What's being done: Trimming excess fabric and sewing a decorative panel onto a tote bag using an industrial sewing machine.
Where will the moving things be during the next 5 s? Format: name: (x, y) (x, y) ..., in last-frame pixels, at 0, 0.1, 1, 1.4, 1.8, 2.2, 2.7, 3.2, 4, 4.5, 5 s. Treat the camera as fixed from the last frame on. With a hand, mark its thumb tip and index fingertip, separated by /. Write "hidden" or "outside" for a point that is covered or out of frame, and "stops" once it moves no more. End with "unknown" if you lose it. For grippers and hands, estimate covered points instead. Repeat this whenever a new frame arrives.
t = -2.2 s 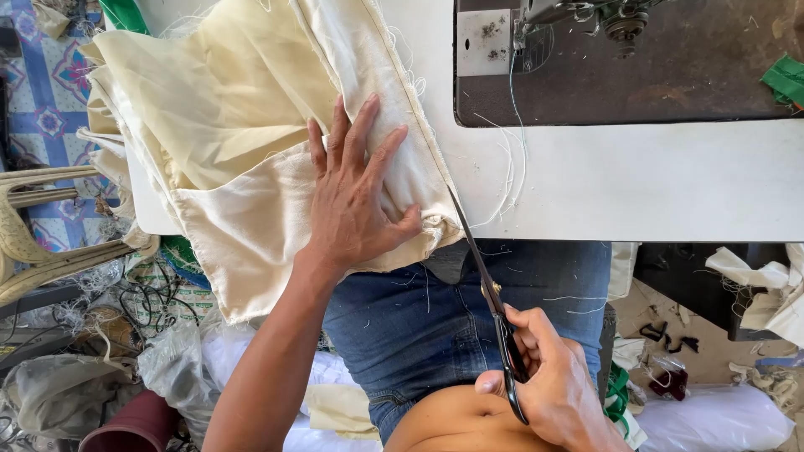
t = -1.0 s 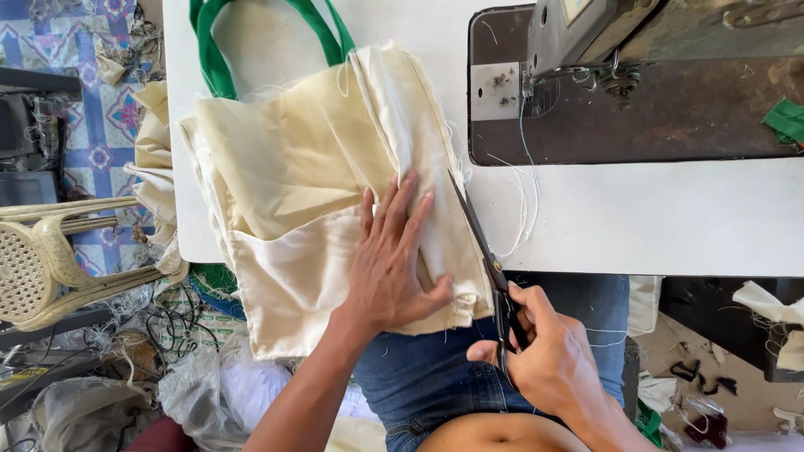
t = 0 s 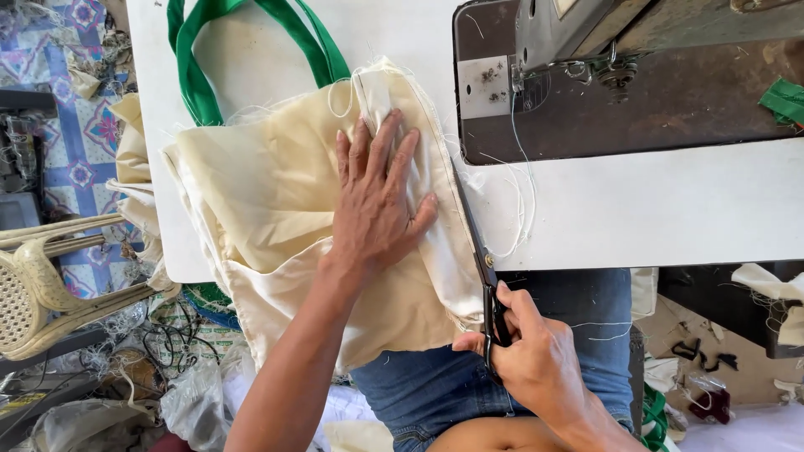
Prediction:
cream tote bag with green handles: (329, 226) (326, 232) (329, 248) (333, 245) (330, 240) (331, 242) (299, 189) (328, 255) (311, 253) (283, 212) (283, 212)
large black scissors: (486, 264) (487, 264) (478, 243) (474, 236) (469, 217) (466, 195) (523, 294) (484, 274) (496, 260) (571, 361) (642, 232)
left hand: (432, 196)/(416, 131) (432, 201)/(415, 134) (440, 194)/(435, 120) (436, 182)/(433, 106) (438, 178)/(432, 103) (439, 177)/(429, 107) (396, 117)/(387, 46) (414, 194)/(420, 123) (401, 194)/(406, 121) (518, 155)/(478, 74) (472, 267)/(432, 226)
right hand: (461, 339)/(496, 298) (460, 345)/(499, 297) (447, 324)/(492, 273) (439, 317)/(487, 266) (425, 299)/(485, 243) (423, 278)/(482, 223) (495, 380)/(529, 326) (463, 341)/(492, 286) (478, 322)/(498, 284) (578, 434)/(578, 396) unknown

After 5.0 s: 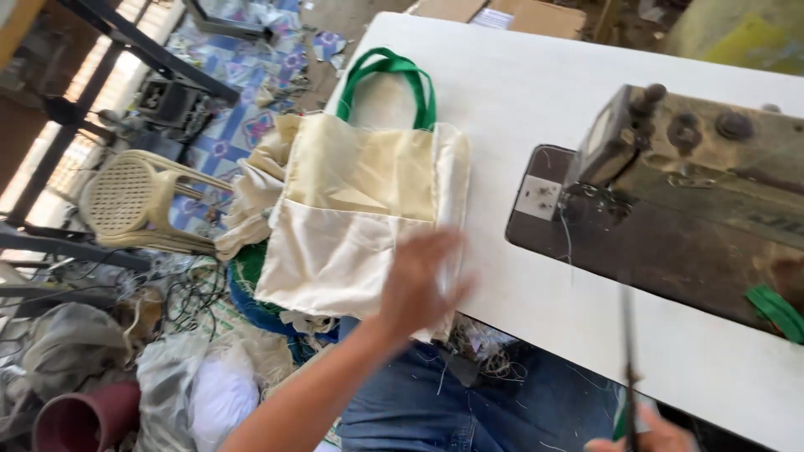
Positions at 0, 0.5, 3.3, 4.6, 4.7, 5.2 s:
cream tote bag with green handles: (364, 216) (372, 212) hidden hidden (379, 204) (379, 204)
large black scissors: (626, 346) (707, 284) hidden (712, 291) stops
left hand: (476, 289)/(462, 252) (464, 213)/(451, 188) unknown

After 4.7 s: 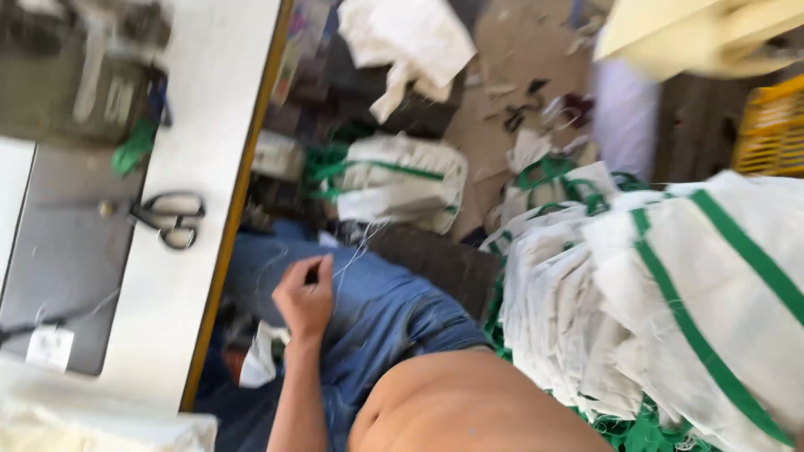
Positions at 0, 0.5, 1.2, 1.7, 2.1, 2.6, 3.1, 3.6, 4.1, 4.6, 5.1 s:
large black scissors: (126, 210) (126, 210) (126, 210) (126, 210) (126, 210) (138, 227) (232, 339) (226, 342) (160, 219) (102, 240) (102, 240)
long cream fabric strip: (697, 35) (463, 196) (480, 188) (214, 376) outside outside (78, 415) (77, 426) outside outside (72, 430)
left hand: (329, 256)/(329, 261) (330, 243)/(327, 249) (361, 238)/(337, 212) (161, 417)/(191, 362) outside outside (68, 430)/(52, 392) (71, 445)/(57, 396) outside outside outside
right hand: (718, 64)/(719, 54) (499, 190)/(508, 184) (485, 203)/(477, 170) (174, 286)/(149, 257) (142, 316)/(126, 306) (180, 257)/(159, 230) (280, 341)/(251, 321) (282, 355)/(240, 328) (211, 252)/(183, 228) outside/(39, 447) (45, 394)/(49, 389)

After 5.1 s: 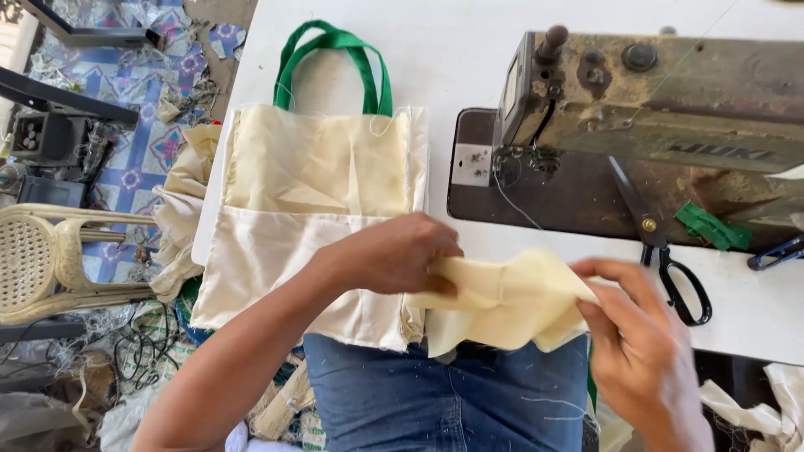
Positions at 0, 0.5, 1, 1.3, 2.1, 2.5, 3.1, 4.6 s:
long cream fabric strip: (509, 299) (471, 247) (464, 215) (474, 218) (469, 214) (449, 210) (457, 210) (460, 252)
left hand: (454, 276)/(446, 277) (398, 97)/(416, 94) (434, 30)/(440, 7) (419, 32)/(432, 19) (440, 50)/(461, 20) (409, 124)/(423, 100) (436, 147)/(416, 142) (456, 280)/(482, 206)
right hand: (584, 304)/(568, 286) (509, 345)/(483, 332) (475, 340)/(459, 329) (497, 366)/(483, 339) (474, 396)/(480, 389) (438, 370)/(452, 364) (450, 369)/(461, 334) (482, 237)/(499, 197)

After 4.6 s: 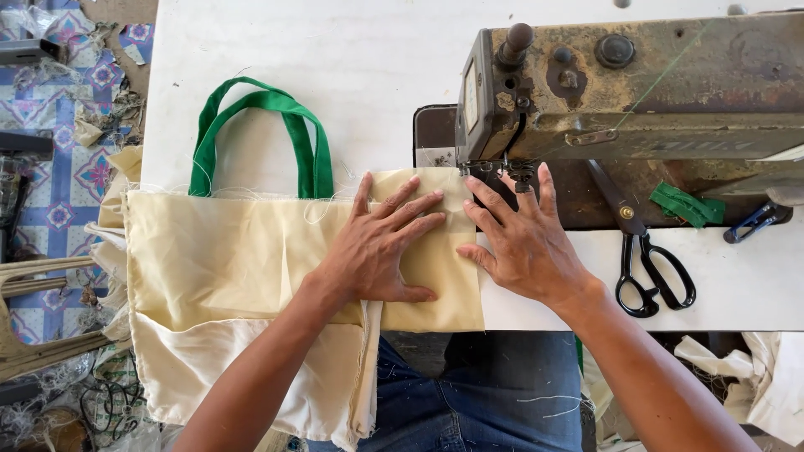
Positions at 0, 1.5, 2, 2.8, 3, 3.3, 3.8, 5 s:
cream tote bag with green handles: (251, 314) (219, 322) (94, 434) outside outside outside (346, 308) (326, 349)
long cream fabric strip: (433, 257) (436, 241) (436, 241) (436, 241) (436, 241) (436, 241) (436, 241) (416, 217)
left hand: (433, 299)/(449, 214) (164, 226)/(150, 222) outside outside outside outside (431, 177)/(444, 172) (412, 255)/(415, 249)
right hand: (455, 249)/(466, 202) (327, 388)/(332, 363) (289, 374)/(286, 353) outside outside/(252, 444) outside (438, 423)/(418, 419) (418, 237)/(439, 231)

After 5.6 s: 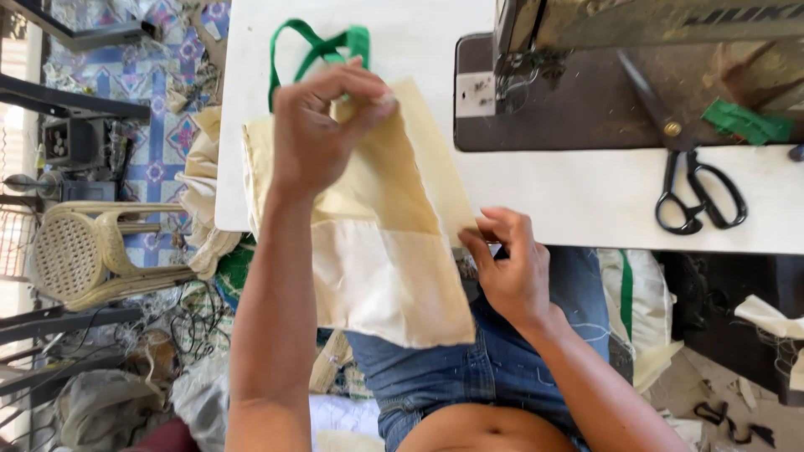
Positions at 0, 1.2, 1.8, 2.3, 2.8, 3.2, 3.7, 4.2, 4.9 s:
cream tote bag with green handles: (364, 226) (141, 255) (373, 227) (383, 232) (394, 224) (395, 225) (399, 221) (406, 221) (412, 217)
long cream fabric strip: (437, 169) (267, 273) (451, 239) (487, 226) (495, 219) (500, 215) (495, 204) (486, 196) (485, 152)
right hand: (464, 241)/(488, 214) (332, 316)/(323, 312) (447, 320)/(442, 314) (481, 320)/(491, 315) (479, 130)/(498, 103) (485, 134)/(510, 108) (516, 138)/(511, 135) (492, 141)/(491, 143) (494, 136)/(491, 144)

